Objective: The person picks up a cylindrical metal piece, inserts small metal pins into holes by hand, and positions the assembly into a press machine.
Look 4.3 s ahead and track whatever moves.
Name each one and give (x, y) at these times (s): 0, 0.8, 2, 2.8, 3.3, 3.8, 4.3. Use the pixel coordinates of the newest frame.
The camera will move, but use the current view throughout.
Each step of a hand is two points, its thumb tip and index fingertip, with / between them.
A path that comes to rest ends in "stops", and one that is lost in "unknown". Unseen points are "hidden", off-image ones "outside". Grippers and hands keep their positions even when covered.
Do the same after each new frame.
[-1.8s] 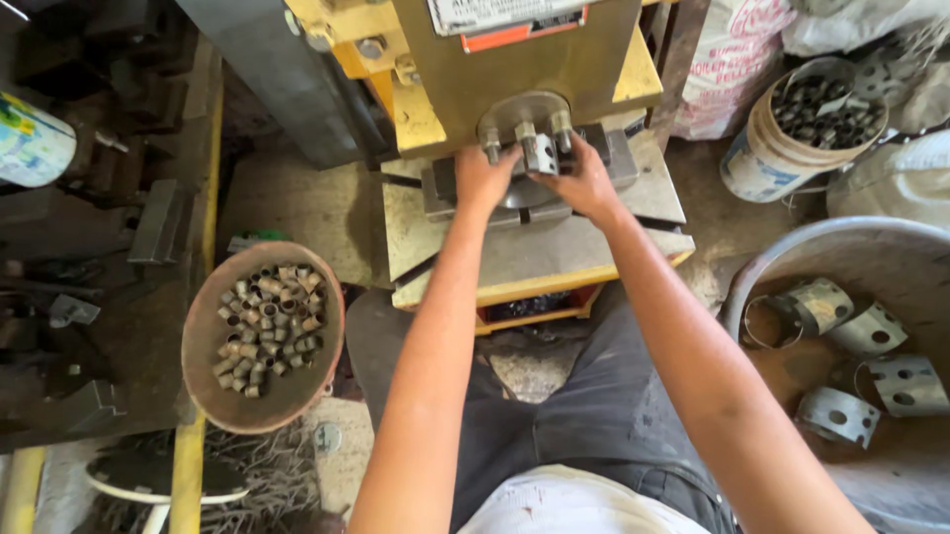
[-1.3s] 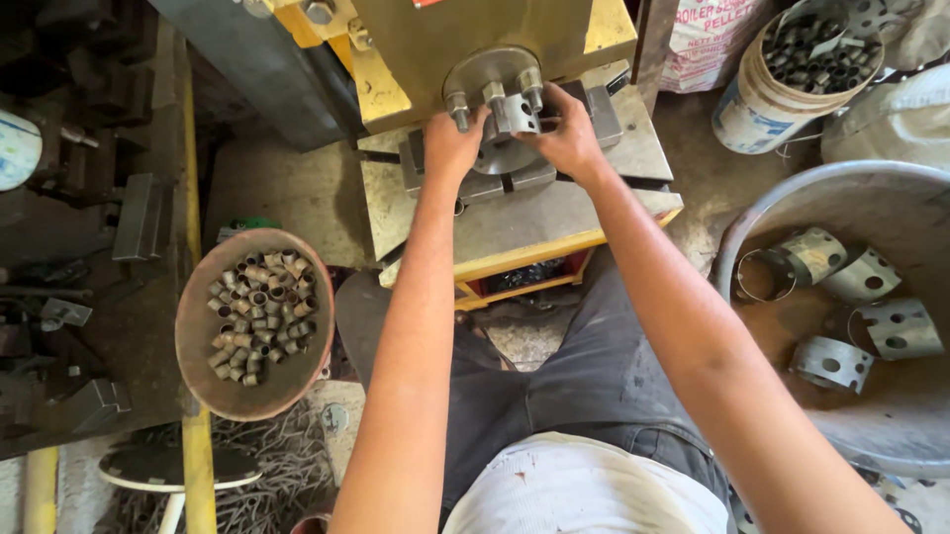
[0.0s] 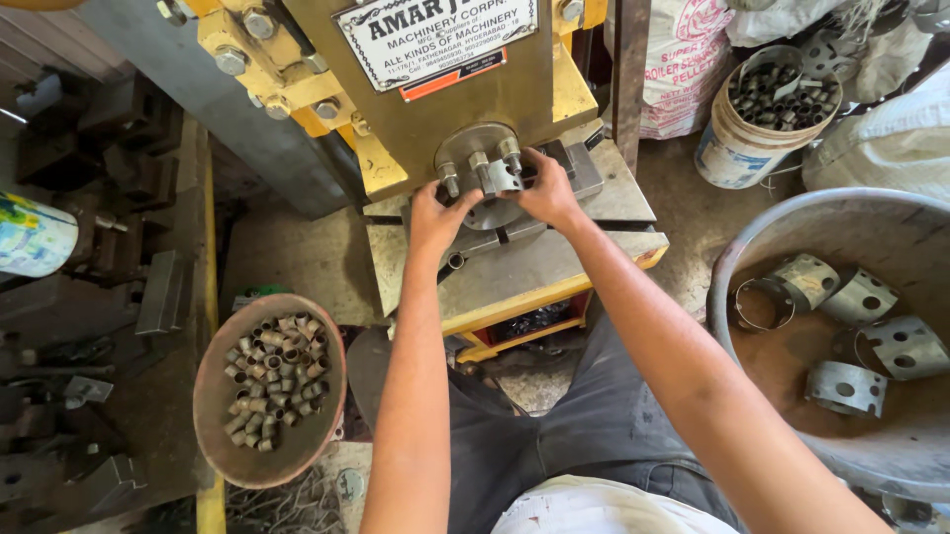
perforated metal cylinder: (496, 182) (499, 184) (497, 187) (496, 323) (508, 333) (500, 227) (500, 185)
small hollow metal pin: hidden hidden hidden hidden hidden (308, 342) (465, 185)
left hand: (481, 191)/(458, 184) (476, 176)/(450, 173) (483, 216)/(439, 181) (333, 341)/(307, 339) (315, 368)/(316, 361) (325, 334)/(308, 332) (465, 192)/(455, 184)
right hand: (501, 194)/(512, 158) (503, 195)/(514, 160) (504, 195)/(515, 164) (514, 334)/(509, 296) (527, 346)/(527, 304) (518, 251)/(529, 196) (504, 193)/(514, 150)

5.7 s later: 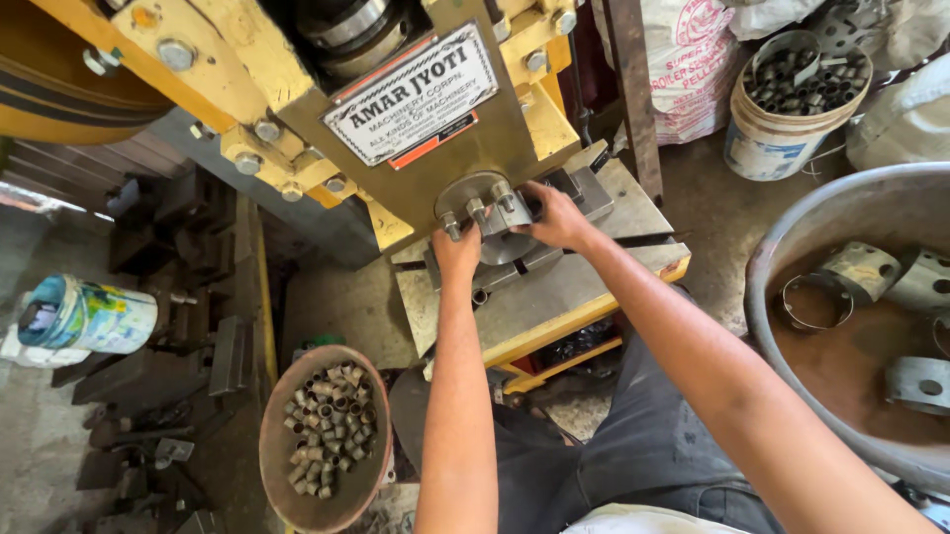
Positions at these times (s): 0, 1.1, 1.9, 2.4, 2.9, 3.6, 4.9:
perforated metal cylinder: (505, 220) (507, 213) (503, 218) (506, 218) (507, 216) (541, 333) (511, 223)
left hand: (485, 209)/(475, 206) (491, 203)/(482, 209) (449, 262)/(434, 226) (439, 281)/(426, 243) (497, 241)/(466, 214) (481, 378)/(464, 340) (471, 294)/(454, 279)
right hand: (514, 231)/(514, 192) (511, 224)/(515, 184) (510, 224)/(522, 181) (511, 221)/(518, 186) (512, 222)/(517, 186) (555, 344)/(554, 305) (526, 233)/(531, 188)

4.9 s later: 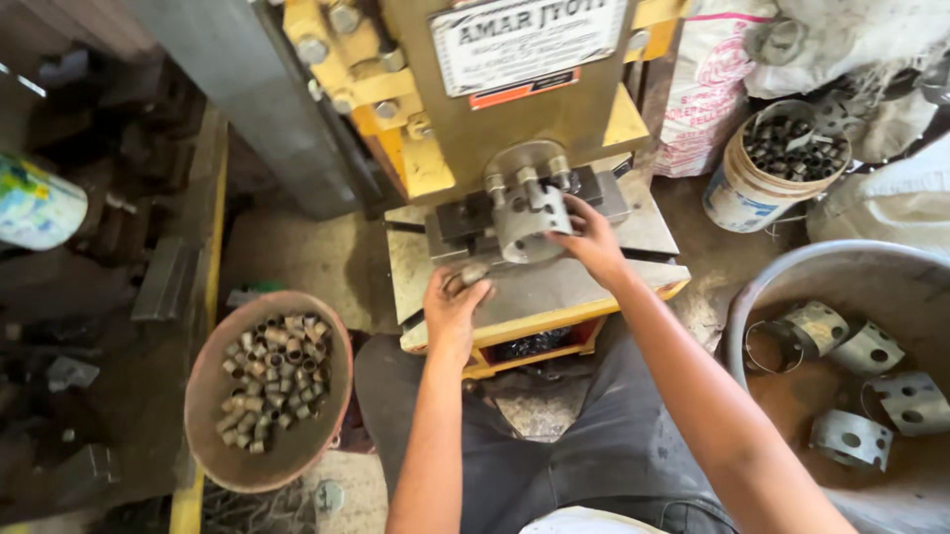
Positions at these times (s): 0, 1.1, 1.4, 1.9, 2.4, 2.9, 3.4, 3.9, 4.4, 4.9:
perforated metal cylinder: (531, 223) (533, 215) (532, 210) (536, 210) (533, 207) (531, 209) (536, 210) (541, 212) (529, 341) (546, 343)
left hand: (483, 284)/(467, 266) (511, 198)/(501, 194) (524, 196)/(506, 192) (529, 197)/(508, 184) (506, 208)/(497, 196) (480, 226)/(467, 189) (477, 232)/(460, 196) (524, 242)/(500, 202) (444, 363)/(424, 326) (352, 355)/(331, 341)
right hand: (546, 235)/(558, 192) (530, 232)/(550, 187) (535, 222)/(555, 178) (539, 221)/(559, 179) (539, 218)/(559, 176) (539, 217)/(559, 175) (543, 214)/(555, 178) (554, 223)/(569, 172) (545, 359)/(549, 315) (566, 364)/(570, 321)

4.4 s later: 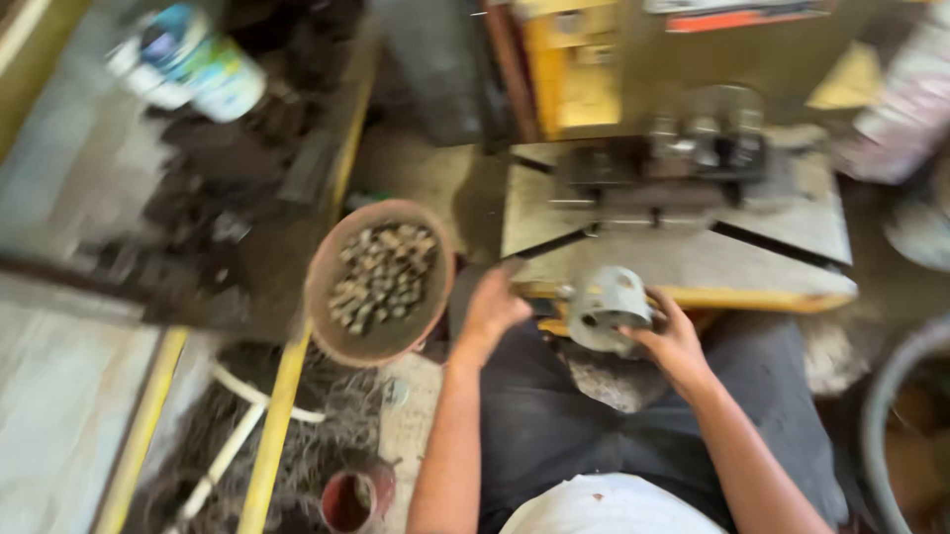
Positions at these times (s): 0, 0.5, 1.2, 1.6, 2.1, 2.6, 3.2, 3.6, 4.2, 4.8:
perforated metal cylinder: (610, 309) (628, 315) (650, 171) (648, 177) stops
small hollow metal pin: hidden hidden (494, 237) (595, 164) hidden hidden hidden hidden hidden hidden
left hand: (520, 306)/(509, 266) (433, 279)/(417, 261) (514, 242)/(492, 222) (624, 163)/(604, 164) (637, 161)/(625, 155) (641, 158)/(616, 162) (641, 161)/(623, 151) (641, 163)/(624, 157) (643, 165)/(619, 157) (639, 178)/(630, 159)
right hand: (623, 330)/(639, 288) (644, 341)/(660, 300) (663, 186)/(695, 146) (654, 188)/(687, 143) (654, 193)/(682, 149) stops

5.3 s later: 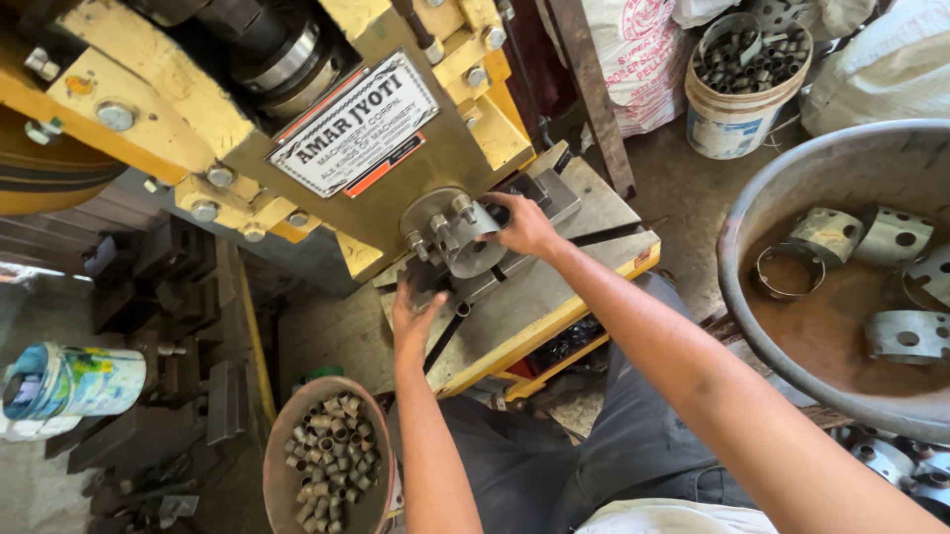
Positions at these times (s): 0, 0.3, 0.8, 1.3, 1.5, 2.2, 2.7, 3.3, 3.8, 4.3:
perforated metal cylinder: (472, 237) (471, 235) (475, 234) (475, 238) (480, 236) (498, 285) (642, 283) outside outside hidden
left hand: (447, 295)/(403, 268) (446, 290)/(402, 262) (473, 265)/(448, 245) (458, 249)/(432, 236) (464, 259)/(435, 240) (471, 311)/(454, 293) (609, 297)/(590, 268) (596, 336)/(592, 318) (577, 354)/(569, 342) (570, 355)/(562, 342)
right hand: (478, 242)/(480, 197) (479, 238)/(482, 196) (480, 237)/(482, 196) (496, 234)/(492, 197) (504, 237)/(504, 203) (524, 296)/(528, 257) (682, 310)/(680, 268) outside outside outside

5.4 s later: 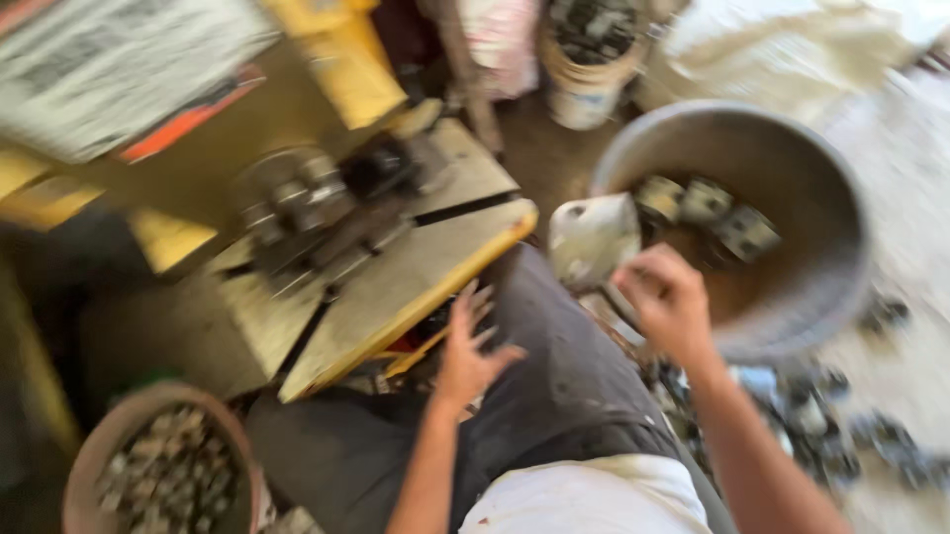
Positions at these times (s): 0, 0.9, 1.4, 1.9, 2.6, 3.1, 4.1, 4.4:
perforated metal cylinder: (594, 240) (437, 371) (435, 267) (360, 218) (363, 210) stops
small hollow metal pin: hidden hidden hidden (227, 453) (317, 229) hidden hidden hidden
left hand: (518, 348)/(469, 288) (269, 435)/(247, 426) (252, 473)/(217, 507) (243, 434)/(225, 432) (331, 218)/(320, 217) (333, 202)/(327, 209) stops
right hand: (617, 280)/(621, 273) (475, 383)/(451, 331) (471, 289)/(457, 231) (387, 223)/(376, 173) (376, 220)/(372, 168) (378, 216)/(372, 164) (372, 219)/(373, 169) (372, 220)/(374, 168)

